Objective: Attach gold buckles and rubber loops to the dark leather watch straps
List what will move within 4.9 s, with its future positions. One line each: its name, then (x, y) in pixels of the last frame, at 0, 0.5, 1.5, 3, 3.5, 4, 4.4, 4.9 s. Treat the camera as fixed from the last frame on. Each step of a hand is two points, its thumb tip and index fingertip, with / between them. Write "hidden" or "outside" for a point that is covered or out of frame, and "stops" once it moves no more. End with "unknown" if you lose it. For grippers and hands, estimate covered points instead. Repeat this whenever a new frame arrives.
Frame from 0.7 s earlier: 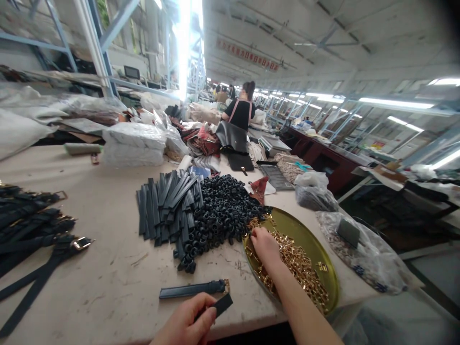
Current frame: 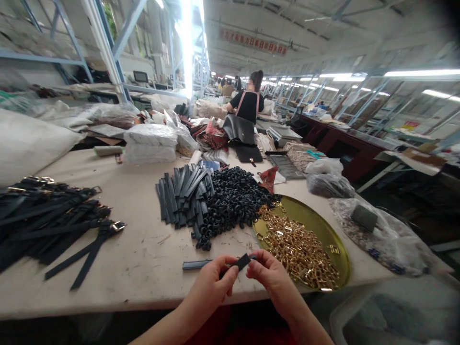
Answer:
dark leather strap with gold buckle: (239, 265) (240, 271) (242, 290) (242, 318) (237, 339) (238, 341) (241, 340) (242, 331)
left hand: (237, 269)/(238, 269) (236, 279)/(236, 283) (240, 298)/(245, 296) (241, 324)/(242, 321) outside/(240, 336) outside outside (242, 344)/outside
right hand: (249, 263)/(250, 261) (255, 271)/(250, 279) (249, 285)/(246, 283) (244, 312)/(245, 319) (242, 337)/(240, 341) (242, 340)/(237, 330) (246, 339)/(238, 327) (246, 333)/(237, 318)

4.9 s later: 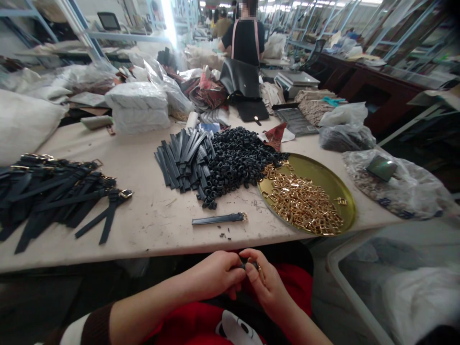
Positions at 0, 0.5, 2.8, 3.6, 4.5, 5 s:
dark leather strap with gold buckle: (245, 265) (243, 247) hidden hidden hidden hidden
plain dark leather strap: hidden hidden (195, 172) (214, 230) (228, 223) (236, 227)
left hand: (245, 274)/(241, 286) (239, 249)/(236, 254) (196, 173)/(201, 171) (220, 220)/(226, 212) (228, 226)/(225, 236) (234, 229)/(233, 240)
right hand: (249, 267)/(241, 257) (252, 241)/(244, 234) unknown

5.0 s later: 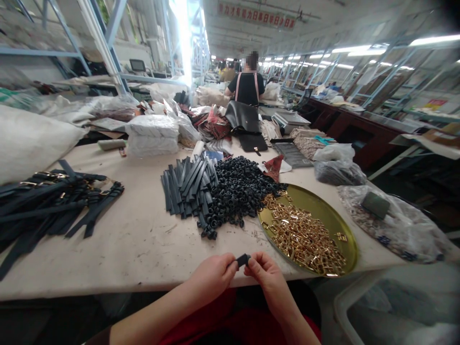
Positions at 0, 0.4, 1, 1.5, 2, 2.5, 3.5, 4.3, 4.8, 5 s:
plain dark leather strap: (238, 263) (242, 271) (246, 270) (250, 253) (254, 274) (244, 255) (247, 247) (243, 254) stops
black rubber loop: (246, 259) (248, 271) (259, 263) (244, 255) (249, 274) (239, 259) hidden hidden hidden hidden
left hand: (237, 265)/(235, 277) (240, 270)/(234, 284) (245, 276)/(249, 284) (246, 258)/(244, 242) (254, 273)/(254, 253) (246, 261)/(244, 267) (256, 249)/(248, 256) (249, 260)/(244, 267) (246, 260)/(242, 266) (244, 260)/(242, 272)
right hand: (251, 259)/(252, 263) (251, 270)/(249, 266) (258, 263)/(255, 261) (260, 254)/(255, 257) (252, 267)/(249, 277) (252, 269)/(243, 269) (260, 254)/(258, 260) (252, 258)/(245, 247) (251, 260)/(248, 253) (260, 257)/(259, 251)

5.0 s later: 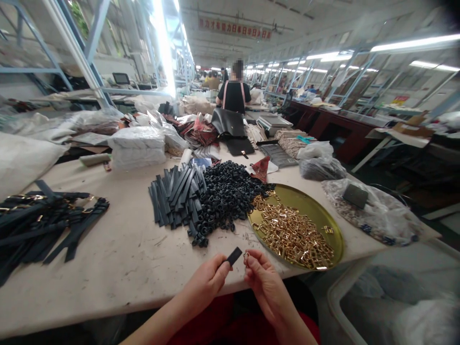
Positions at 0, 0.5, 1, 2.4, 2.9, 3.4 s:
plain dark leather strap: (231, 260) (242, 269) (240, 272) (228, 264) (228, 263) hidden
gold buckle: (246, 258) (236, 270) (235, 277) hidden hidden hidden
left hand: (232, 265)/(232, 277) (237, 275)/(238, 289) (239, 276)/(237, 291) (230, 267)/(228, 275) (231, 264)/(226, 274) unknown
right hand: (247, 260)/(248, 254) (239, 271)/(236, 274) (242, 271)/(240, 278) (258, 225)/(257, 225) (262, 217)/(260, 219) (254, 211)/(253, 212)

